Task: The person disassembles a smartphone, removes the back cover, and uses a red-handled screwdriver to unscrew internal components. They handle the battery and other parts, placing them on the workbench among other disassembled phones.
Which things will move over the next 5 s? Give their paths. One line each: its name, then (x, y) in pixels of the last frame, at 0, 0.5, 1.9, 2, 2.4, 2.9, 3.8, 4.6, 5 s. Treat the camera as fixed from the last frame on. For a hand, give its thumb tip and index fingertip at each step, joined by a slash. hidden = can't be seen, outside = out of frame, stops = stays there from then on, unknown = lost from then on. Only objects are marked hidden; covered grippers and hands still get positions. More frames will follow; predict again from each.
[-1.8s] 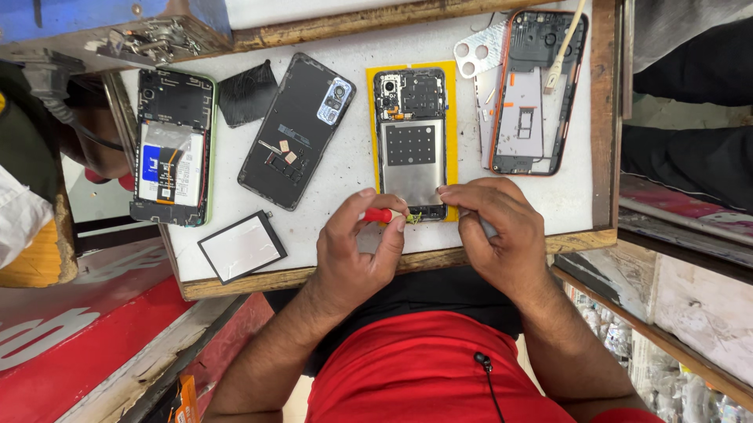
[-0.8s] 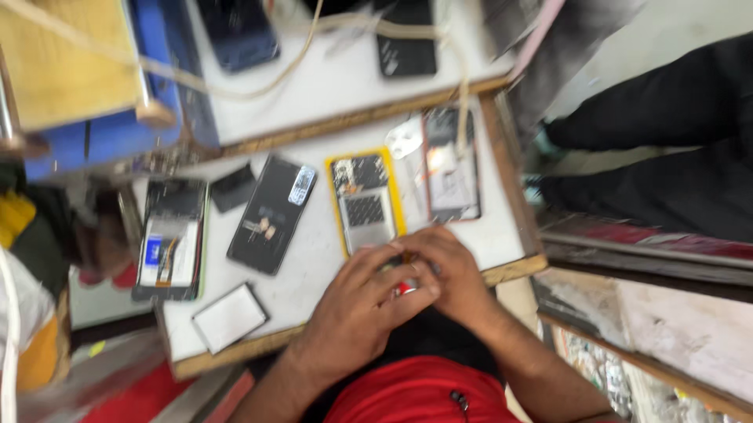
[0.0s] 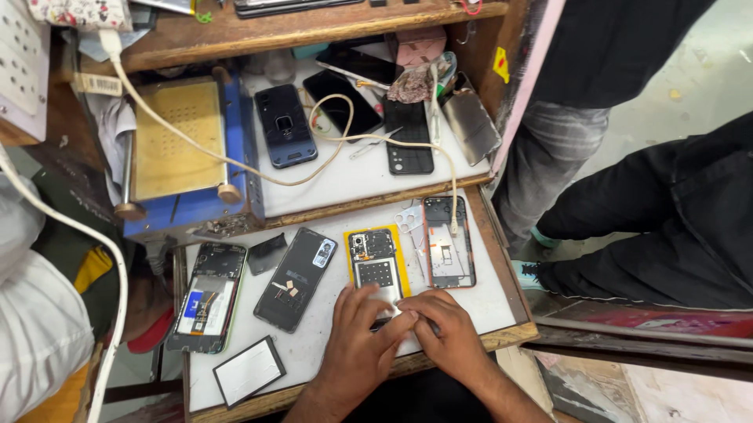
red-handled screwdriver: (393, 313) (382, 330) (247, 275) (256, 283) (351, 314) (367, 324) (363, 327) (357, 329) (354, 330)
left hand: (399, 343)/(415, 324) (393, 348)/(411, 329) (260, 276)/(233, 259) (271, 285)/(240, 267) (365, 322)/(338, 296) (380, 331)/(357, 309) (377, 331)/(350, 306) (372, 334)/(342, 309) (374, 336)/(340, 309)
right hand: (421, 320)/(405, 305) (416, 329)/(398, 308) (410, 322)/(397, 312) (410, 321)/(398, 310) (396, 340)/(396, 316) (400, 335)/(402, 324) (401, 343)/(395, 306) (397, 345)/(398, 323) (398, 344)/(398, 329)

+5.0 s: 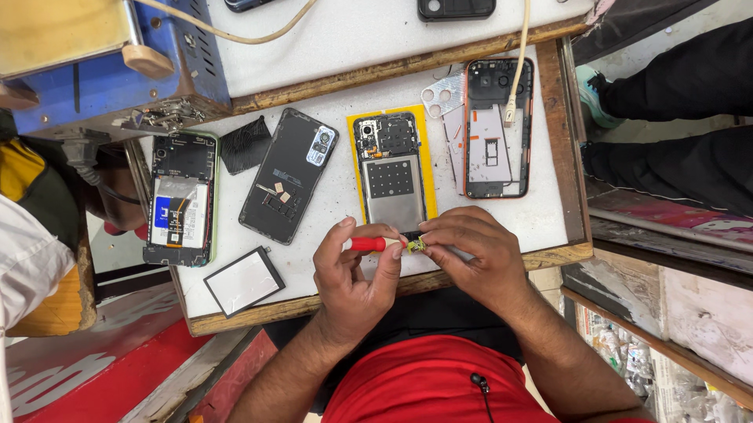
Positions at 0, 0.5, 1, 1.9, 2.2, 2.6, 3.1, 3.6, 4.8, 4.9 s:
red-handled screwdriver: (372, 243) (366, 247) (376, 254) (408, 249) (410, 250) (411, 260) (411, 260) (436, 265) (447, 264) (440, 250)
left hand: (396, 247)/(353, 219) (391, 251)/(344, 226) (400, 257)/(359, 234) (423, 253)/(403, 243) (427, 254)/(410, 245) (429, 260)/(429, 257) (433, 260)/(433, 254) (444, 277)/(482, 278) (444, 278)/(482, 274) (438, 267)/(477, 265)
right hand: (425, 251)/(427, 236) (426, 248)/(427, 234) (424, 253)/(429, 239) (421, 255)/(417, 212) (418, 255)/(416, 211) (420, 253)/(415, 210) (420, 251)/(415, 207) (413, 261)/(416, 204) (426, 252)/(418, 212) (429, 243)/(428, 213)

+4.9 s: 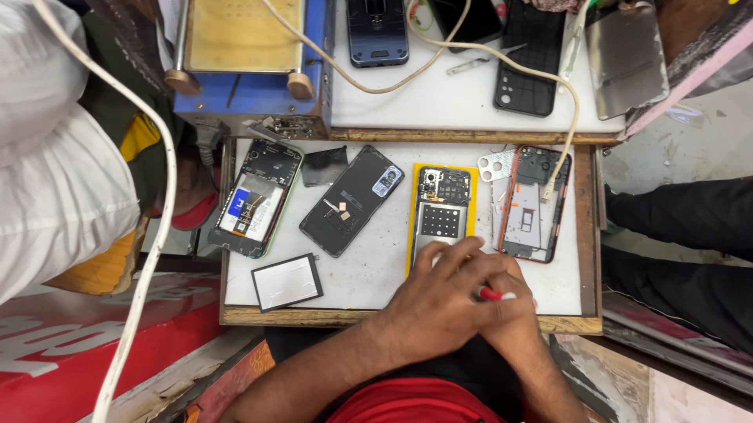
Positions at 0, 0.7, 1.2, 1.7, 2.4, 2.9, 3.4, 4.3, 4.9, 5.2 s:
red-handled screwdriver: (488, 294) (492, 299) (491, 302) (476, 293) (325, 227) (369, 223) (409, 248) (414, 190) (423, 185) (369, 172)
left hand: (484, 309)/(521, 312) (493, 315)/(527, 317) (506, 316)/(542, 322) (471, 304)/(490, 298) (343, 229)/(312, 203) (392, 237)/(351, 189) (428, 257)/(400, 223) (429, 199)/(415, 163) (435, 194)/(425, 156) (386, 181)/(356, 138)
right hand: (465, 293)/(470, 265) (464, 293)/(474, 265) (462, 293)/(469, 273) (463, 300)/(464, 252) (463, 291)/(466, 258) (435, 269)/(439, 241) (441, 263)/(446, 255) (441, 259)/(444, 236) (444, 254)/(441, 232) (440, 260)/(440, 237)

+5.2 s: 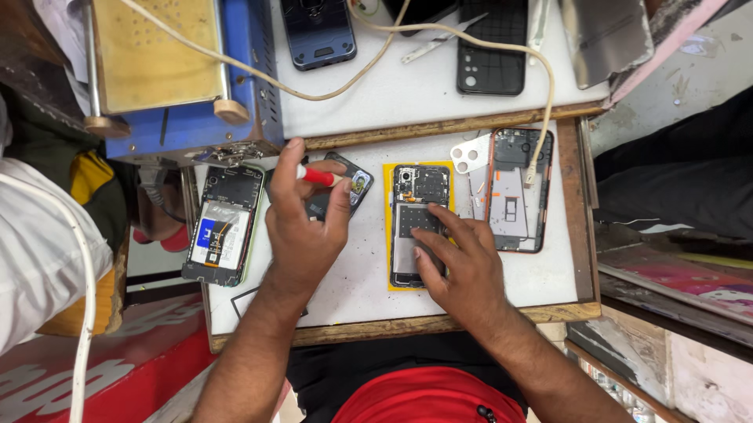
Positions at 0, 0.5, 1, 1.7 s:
red-handled screwdriver: (322, 177) (300, 201) (309, 204) (311, 215)
left hand: (347, 182)/(298, 143) (326, 203)/(270, 173) (334, 209)/(287, 175) (336, 219)/(287, 191)
right hand: (421, 255)/(417, 231) (384, 291)/(386, 253) (390, 294)/(391, 272) (443, 252)/(443, 228)

